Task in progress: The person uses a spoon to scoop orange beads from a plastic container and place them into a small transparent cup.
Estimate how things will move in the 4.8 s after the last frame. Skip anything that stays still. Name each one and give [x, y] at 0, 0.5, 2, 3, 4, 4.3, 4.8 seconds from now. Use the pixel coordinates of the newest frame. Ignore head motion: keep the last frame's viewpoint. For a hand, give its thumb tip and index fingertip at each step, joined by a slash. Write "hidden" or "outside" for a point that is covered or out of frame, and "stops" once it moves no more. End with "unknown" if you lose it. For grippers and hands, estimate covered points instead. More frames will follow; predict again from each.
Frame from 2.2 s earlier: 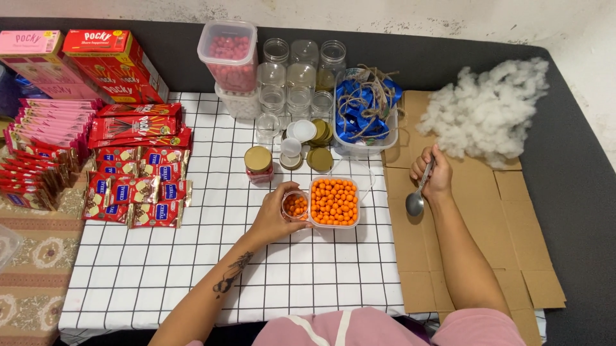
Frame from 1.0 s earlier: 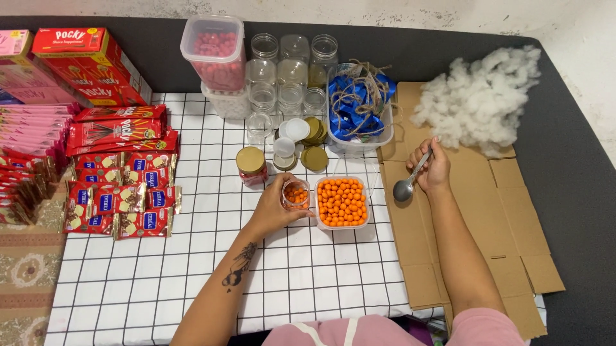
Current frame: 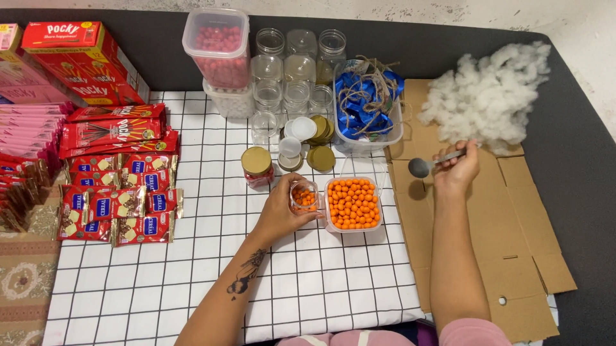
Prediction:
metal spoon: [439, 161] [414, 176] [373, 179] [390, 181] [380, 175] [373, 179] [385, 181]
left hand: [323, 216]/[303, 177] [321, 215]/[305, 180] [323, 221]/[309, 187] stops
right hand: [474, 141]/[460, 148] [460, 157]/[435, 168] [414, 171]/[394, 175] [422, 153]/[404, 166] [419, 165]/[402, 169] [405, 178]/[393, 175] [424, 184]/[407, 180]

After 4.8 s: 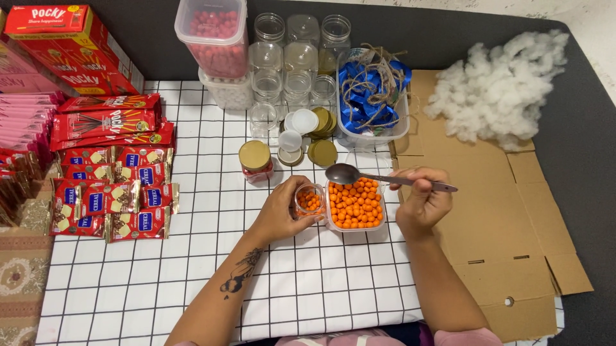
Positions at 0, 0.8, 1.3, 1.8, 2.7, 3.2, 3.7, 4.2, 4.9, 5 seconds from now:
metal spoon: [387, 179] [393, 174] [397, 167] [374, 170] [376, 175] [400, 181] [386, 177] [384, 175] [371, 167] [370, 168]
right hand: [428, 183]/[410, 177] [432, 146]/[412, 159] [444, 144]/[424, 155] [417, 158]/[400, 161] [417, 177]/[398, 171] [445, 156]/[421, 169] [422, 143]/[403, 159] [420, 142]/[401, 156] [416, 155]/[397, 159] [413, 156]/[396, 159]

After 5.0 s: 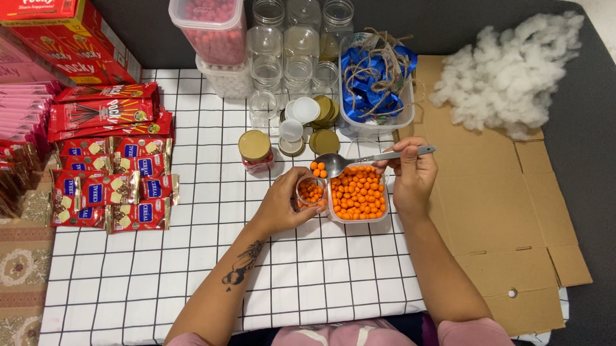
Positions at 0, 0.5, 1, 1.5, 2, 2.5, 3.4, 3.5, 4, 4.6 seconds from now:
metal spoon: [372, 159] [366, 160] [405, 173] [397, 182] [407, 173] [389, 172] [384, 160] [374, 162] [369, 163] [400, 159]
right hand: [417, 147]/[399, 150] [409, 152]/[394, 154] [452, 140]/[426, 152] [450, 154]/[420, 164] [459, 159]/[429, 163] [430, 141]/[407, 158] [435, 144]/[411, 149] [424, 149]/[401, 152] [411, 158]/[394, 157] [455, 145]/[427, 151]

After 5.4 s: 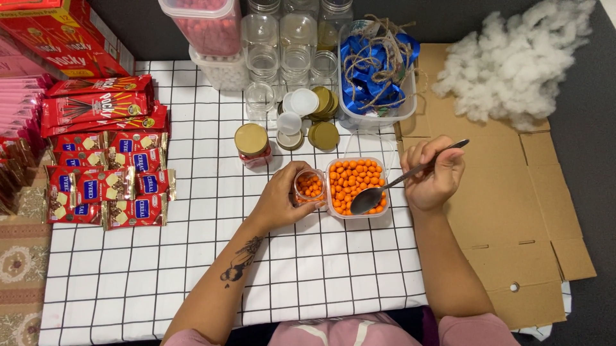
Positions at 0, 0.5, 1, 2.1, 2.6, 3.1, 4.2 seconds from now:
metal spoon: [406, 176] [410, 167] [406, 165] [399, 155] [376, 153] [371, 153] [398, 164]
right hand: [463, 149]/[426, 162] [465, 153]/[430, 158] [457, 148]/[426, 155] [449, 126]/[423, 136] [428, 140]/[404, 143] [422, 144]/[399, 145] [448, 131]/[420, 143]

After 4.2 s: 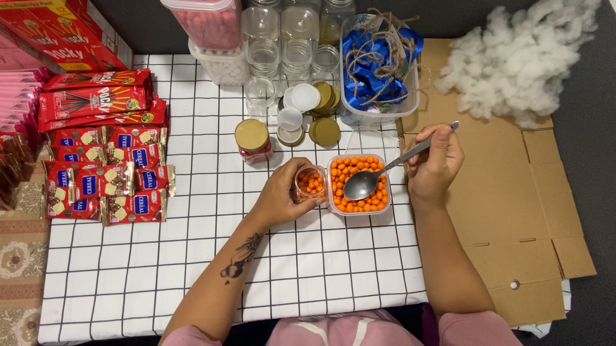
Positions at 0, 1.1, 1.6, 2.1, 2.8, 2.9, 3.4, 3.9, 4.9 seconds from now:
metal spoon: [398, 161] [387, 158] [385, 147] [372, 149] [367, 150] [367, 150] [394, 150] [413, 163] [388, 163]
right hand: [450, 127]/[421, 139] [424, 121]/[402, 136] [441, 124]/[415, 130] [425, 137]/[402, 137] [418, 144]/[396, 142] [417, 145]/[395, 142] [455, 137]/[426, 139] [474, 146]/[441, 151] [425, 124]/[403, 142]

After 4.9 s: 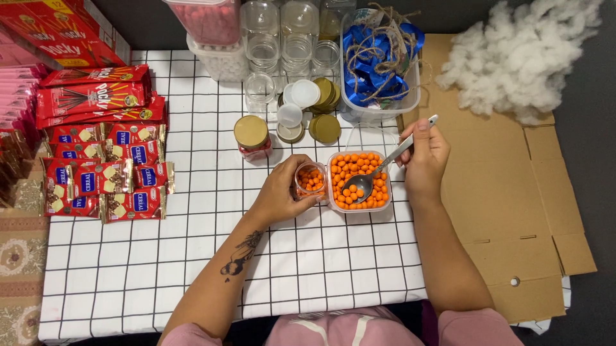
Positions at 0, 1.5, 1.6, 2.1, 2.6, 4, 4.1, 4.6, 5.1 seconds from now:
metal spoon: [389, 160] [370, 148] [377, 147] [409, 160] [385, 162] [372, 147] [373, 146] [385, 145] [405, 163]
right hand: [426, 120]/[404, 138] [421, 150]/[400, 143] [429, 150]/[406, 144] [462, 142]/[433, 149] [421, 127]/[400, 142] [423, 134]/[403, 136] [421, 137]/[402, 136] [441, 142]/[417, 140] [454, 138]/[425, 150]

